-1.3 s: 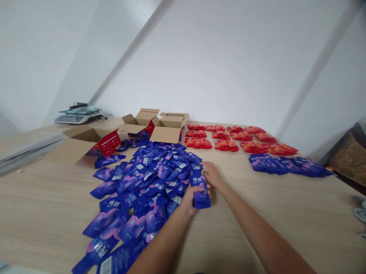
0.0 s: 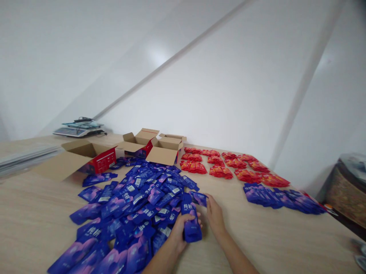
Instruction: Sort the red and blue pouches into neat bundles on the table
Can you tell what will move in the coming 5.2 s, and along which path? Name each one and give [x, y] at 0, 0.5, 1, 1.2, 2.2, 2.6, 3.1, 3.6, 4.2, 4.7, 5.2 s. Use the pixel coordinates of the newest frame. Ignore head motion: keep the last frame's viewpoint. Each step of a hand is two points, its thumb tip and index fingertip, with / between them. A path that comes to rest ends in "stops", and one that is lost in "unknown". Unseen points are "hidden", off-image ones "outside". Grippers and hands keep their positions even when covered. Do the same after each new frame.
bundle of blue pouches: [191, 221] [192, 218] [196, 227] [198, 228] [203, 234] [203, 236] [199, 229] [196, 227] [198, 229] [206, 235] [203, 239]
blue pouch: [198, 199] [211, 205] [197, 227] hidden hidden hidden hidden hidden hidden hidden hidden
blue pouch: [190, 183] [190, 183] [190, 183] [190, 183] [190, 183] [190, 183] [191, 183] [192, 189] [215, 202] [209, 230] hidden
left hand: [194, 217]/[195, 208] [196, 209]/[195, 206] [200, 220]/[198, 210] [203, 229]/[204, 214] [208, 240]/[210, 225] [209, 235]/[209, 229] [202, 225]/[203, 214] [195, 213]/[201, 215] [199, 213]/[200, 213] [204, 215]/[208, 221] [204, 233]/[210, 232]
right hand: [208, 201]/[203, 195] [220, 206]/[218, 206] [201, 214]/[200, 211] [198, 213]/[198, 210] [213, 202]/[205, 201] [203, 208]/[204, 205] [195, 190]/[194, 184] [198, 198]/[197, 189] [221, 202]/[217, 195] [206, 207]/[209, 216] unknown

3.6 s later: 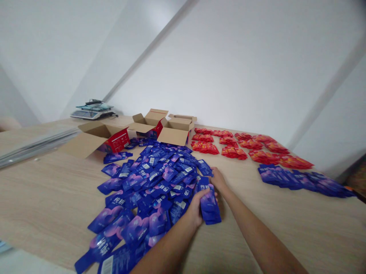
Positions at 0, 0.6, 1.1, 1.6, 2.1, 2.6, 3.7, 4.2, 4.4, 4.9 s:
bundle of blue pouches: [209, 202] [211, 205] [220, 211] [217, 213] [213, 210] [211, 208] [216, 215] [211, 208] [211, 209] [212, 212]
blue pouch: [204, 168] [231, 183] [224, 208] hidden hidden hidden hidden hidden hidden hidden
blue pouch: hidden hidden hidden hidden hidden hidden [198, 159] [198, 159] [197, 158] [204, 169]
left hand: [208, 191]/[213, 192] [212, 191]/[213, 191] [218, 194]/[221, 198] [217, 208]/[223, 208] [213, 206]/[219, 201] [208, 198]/[213, 191] [215, 204]/[218, 205] [211, 200]/[214, 197] unknown
right hand: [210, 177]/[209, 169] [236, 183]/[231, 176] [220, 187]/[222, 194] unknown

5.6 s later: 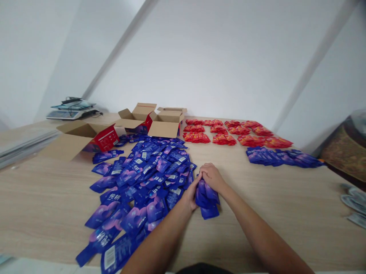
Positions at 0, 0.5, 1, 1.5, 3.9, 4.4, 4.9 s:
bundle of blue pouches: [207, 196] [208, 198] [204, 194] [207, 199] [217, 204] [221, 197] [225, 190]
left hand: [202, 174]/[210, 177] [205, 185]/[213, 185] [201, 183]/[209, 182] [202, 184]/[208, 183] [216, 183]/[212, 184] unknown
right hand: [204, 173]/[202, 178] [203, 170]/[203, 171] [201, 161]/[201, 170] [180, 162]/[179, 160] [217, 197]/[212, 191] unknown

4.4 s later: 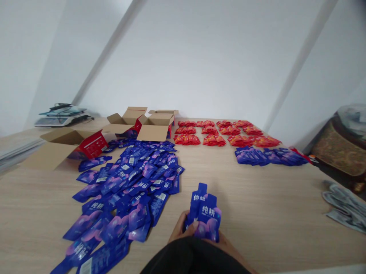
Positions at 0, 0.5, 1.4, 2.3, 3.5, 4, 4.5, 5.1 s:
bundle of blue pouches: [202, 202] [205, 195] [206, 181] [202, 182] [205, 179] [222, 159] [220, 154] [219, 153]

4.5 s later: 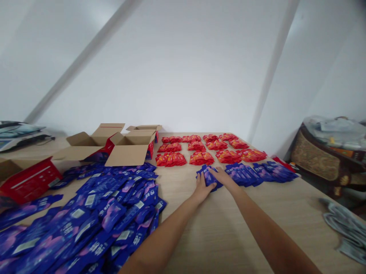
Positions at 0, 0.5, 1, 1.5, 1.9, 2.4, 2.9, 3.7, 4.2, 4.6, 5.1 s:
bundle of blue pouches: [210, 177] [209, 176] [208, 175] [210, 177] [210, 177] [210, 176] [209, 177] [211, 178] [214, 181] [218, 177] [214, 177]
blue pouch: hidden hidden hidden hidden hidden hidden hidden [188, 175] [211, 165] [215, 164] hidden
left hand: [215, 184]/[202, 174] [214, 191]/[203, 170] [209, 190]/[201, 168] [211, 192]/[204, 171] [210, 191]/[202, 170] [211, 191]/[202, 170] [208, 192]/[198, 172] [183, 187]/[186, 181] [205, 175]/[209, 168] [215, 183]/[215, 170] [214, 189]/[209, 173]
right hand: [209, 169]/[214, 168] [215, 174]/[214, 171] [217, 174]/[214, 170] [221, 175]/[216, 172] [222, 175]/[219, 172] [222, 175]/[219, 172] [220, 175]/[217, 172] [225, 176]/[222, 171] [218, 164]/[214, 160] [220, 167]/[218, 161] unknown

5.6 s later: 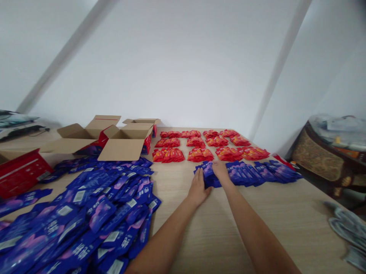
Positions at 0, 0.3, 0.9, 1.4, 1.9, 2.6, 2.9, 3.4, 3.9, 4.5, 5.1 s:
bundle of blue pouches: [209, 175] [209, 175] [207, 174] [208, 175] [209, 174] [209, 184] stops
heap of loose blue pouches: [86, 211] [86, 211] [86, 211] [86, 211] [86, 211] [86, 211] [75, 235] [72, 251] [84, 237] [89, 218] [75, 228]
blue pouch: hidden hidden hidden hidden hidden hidden hidden hidden hidden [140, 223] [163, 221]
left hand: [211, 188]/[203, 169] [210, 186]/[204, 170] [210, 185]/[204, 169] [210, 186]/[202, 167] [207, 179]/[200, 166] [164, 218]/[163, 203] [157, 220]/[162, 208] outside/[91, 245] outside outside [74, 252]/[89, 221]
right hand: [213, 165]/[210, 163] [213, 166]/[209, 166] [217, 166]/[212, 166] [221, 166]/[216, 166] [224, 164]/[220, 161] [167, 224]/[167, 210] [164, 228]/[162, 215] [161, 233]/[161, 215] outside/[101, 263] [120, 245]/[127, 223] [164, 218]/[168, 221]

